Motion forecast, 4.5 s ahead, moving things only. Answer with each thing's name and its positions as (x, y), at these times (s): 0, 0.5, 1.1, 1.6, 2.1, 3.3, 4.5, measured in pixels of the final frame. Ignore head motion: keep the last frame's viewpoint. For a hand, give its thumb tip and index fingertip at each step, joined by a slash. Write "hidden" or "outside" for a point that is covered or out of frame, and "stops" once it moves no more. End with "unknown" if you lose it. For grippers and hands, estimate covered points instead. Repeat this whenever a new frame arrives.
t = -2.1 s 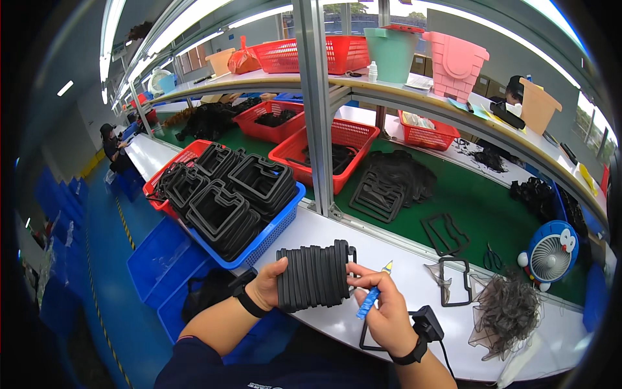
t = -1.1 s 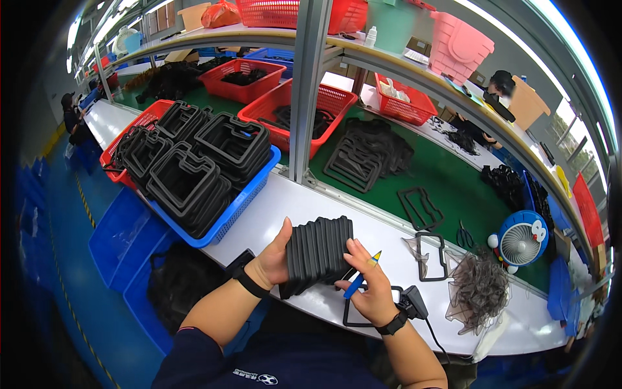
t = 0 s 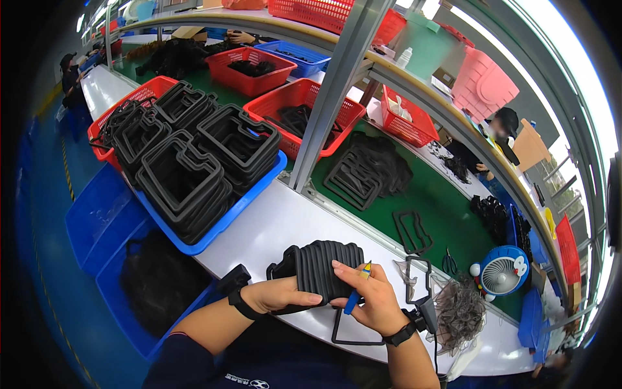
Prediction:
blue and yellow craft knife: (358, 289) (368, 297) (369, 296) (372, 295) (376, 295) (378, 294) (354, 295)
left hand: (319, 301)/(338, 281) (326, 305)/(345, 291) (330, 307)/(347, 294) (331, 307)/(347, 295) (337, 302)/(352, 287) (337, 305)/(353, 276) (301, 324)/(327, 296)
right hand: (335, 302)/(338, 270) (345, 303)/(348, 290) (348, 302)/(353, 292) (348, 301)/(354, 290) (351, 298)/(366, 286) (349, 300)/(364, 288) (324, 296)/(339, 290)

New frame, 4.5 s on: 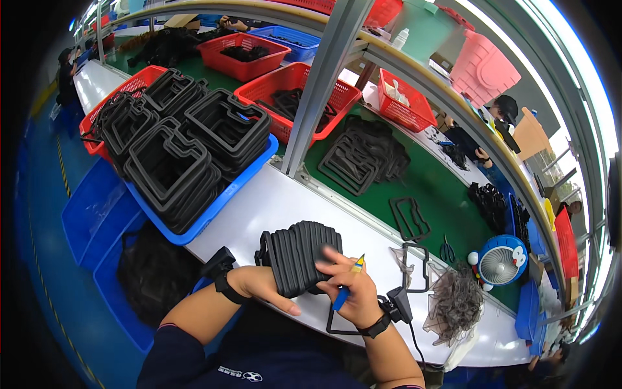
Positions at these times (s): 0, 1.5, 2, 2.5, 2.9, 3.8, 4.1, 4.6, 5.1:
stack of black rubber gaskets: (301, 258) (296, 258) (305, 260) (307, 257) (303, 259) (297, 295) (300, 301) (298, 304) (311, 300)
blue and yellow craft knife: (348, 284) (337, 296) (360, 288) (350, 291) (372, 258) (346, 286) (360, 294) (375, 301) (441, 352)
black rubber gasket: hidden hidden hidden hidden hidden (331, 266) (336, 269) (357, 267) (357, 267)
left hand: (294, 315)/(322, 285) (288, 314)/(310, 290) (294, 310)/(312, 288) (293, 302)/(314, 282) (296, 299)/(326, 267) (272, 278)/(316, 269) (266, 290)/(325, 273) (267, 283)/(327, 271) (301, 273)/(346, 275)
right hand: (317, 285)/(333, 279) (321, 294)/(318, 290) (333, 282)/(348, 284) (322, 284)/(335, 286) (347, 247)/(363, 248) (323, 296)/(328, 273) (339, 287)/(344, 282) (349, 297)/(357, 295) (346, 315)/(346, 315)

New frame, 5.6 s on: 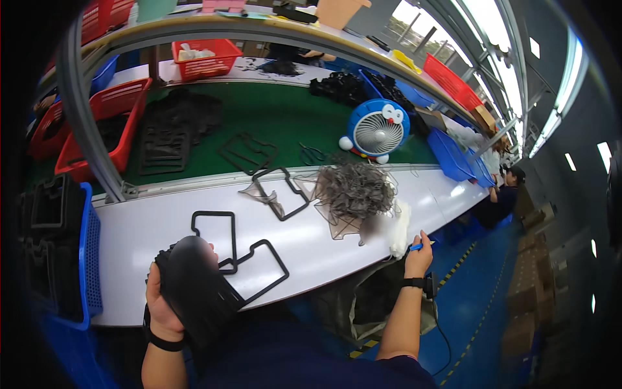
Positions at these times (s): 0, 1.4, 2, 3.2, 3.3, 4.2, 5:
stack of black rubber gaskets: (197, 290) (214, 290) stops
blue and yellow craft knife: (420, 246) (248, 258) (275, 256) (268, 269) (268, 269) (276, 263) (250, 273)
left hand: (152, 260)/(197, 243) (183, 268)/(215, 262) (181, 266)/(223, 253) (180, 272)/(221, 254) (181, 273)/(221, 255) (179, 273)/(223, 252) (190, 278)/(222, 262)
right hand: (414, 237)/(421, 231) (228, 264)/(222, 246) (251, 250)/(250, 247) (244, 273)/(244, 267) (244, 273)/(244, 266) (250, 262)/(249, 255) (252, 276)/(244, 267)

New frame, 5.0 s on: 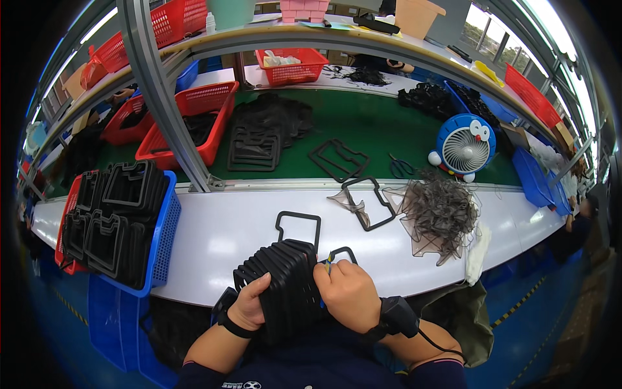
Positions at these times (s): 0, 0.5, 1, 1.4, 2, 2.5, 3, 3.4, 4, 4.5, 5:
blue and yellow craft knife: (326, 275) (409, 268) (478, 280) (470, 292) (468, 287) (344, 267) (336, 251) (326, 259) (322, 260) (331, 251) (305, 265)
left hand: (266, 272)/(300, 261) (258, 264)/(302, 251) (249, 257)/(291, 245) unknown
right hand: (327, 279)/(321, 270) (393, 257)/(392, 254) (480, 270)/(481, 270) (471, 291)/(473, 277) (465, 280)/(469, 280) (323, 279)/(327, 241) (315, 245)/(313, 243) (304, 273)/(300, 247) (308, 279)/(297, 248) (302, 252)/(303, 239) (289, 267)/(288, 255)

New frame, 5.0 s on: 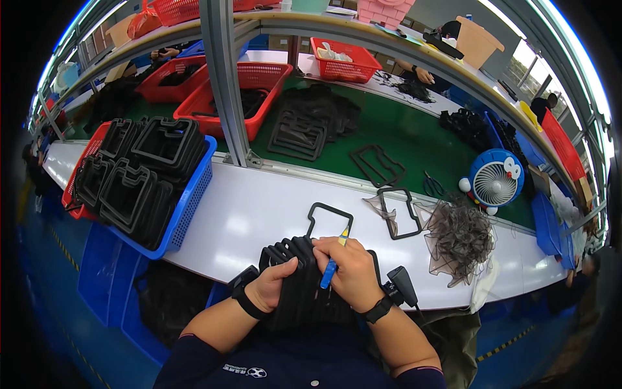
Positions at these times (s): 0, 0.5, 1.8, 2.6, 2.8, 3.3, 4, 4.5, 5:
stack of black rubber gaskets: (306, 282) (298, 280) (299, 280) (306, 281) (305, 281) (309, 281) (310, 284) (306, 281) (291, 291)
blue and yellow craft knife: (334, 260) (324, 270) (331, 270) (331, 262) (332, 263) (352, 258) (349, 246) (376, 267) (375, 227)
left hand: (282, 252)/(318, 257) (279, 239)/(319, 243) (283, 237)/(327, 245) (276, 238)/(326, 248) (271, 242)/(321, 250) (275, 241)/(328, 255) (280, 244)/(330, 255) (285, 244)/(328, 248) (257, 263)/(312, 259)
right hand: (317, 258)/(319, 247) (304, 279)/(306, 248) (311, 280)/(318, 258) (310, 279)/(319, 247) (312, 267)/(315, 241) (334, 264)/(339, 233) (335, 238)/(337, 237) (356, 275)/(370, 267) (355, 230)/(360, 227)

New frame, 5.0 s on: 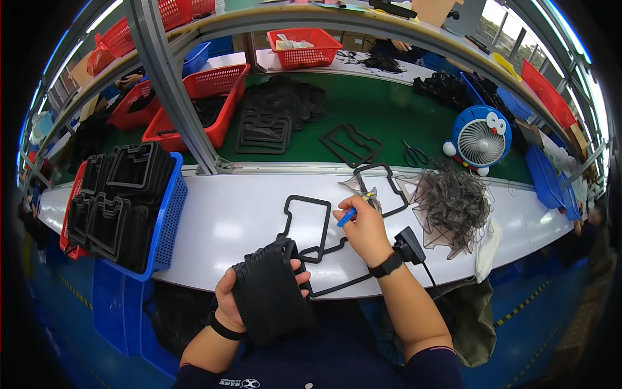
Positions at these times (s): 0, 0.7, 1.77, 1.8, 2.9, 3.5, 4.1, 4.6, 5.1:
stack of black rubber gaskets: (271, 292) (267, 291) (288, 291) (287, 292) (288, 278) (295, 283) (292, 275) stops
blue and yellow craft knife: (354, 210) (305, 261) (311, 227) (309, 227) (353, 232) (325, 231) stops
black rubber gasket: (338, 266) (338, 266) (314, 271) (313, 272) hidden hidden hidden hidden hidden
black rubber gasket: (305, 228) (286, 268) hidden hidden hidden hidden hidden hidden hidden
left hand: (231, 269)/(290, 255) (221, 271)/(273, 252) (247, 264)/(304, 255) (245, 264)/(304, 255) (243, 237)/(303, 232) (240, 240)/(295, 241) (254, 231)/(312, 231) stops
right hand: (334, 217)/(340, 212) (292, 276)/(289, 256) (297, 239)/(302, 230) (297, 238)/(301, 229) (351, 234)/(341, 215) (290, 249)/(280, 230) (304, 289)/(291, 273) (309, 288)/(300, 279) (322, 276)/(308, 264)

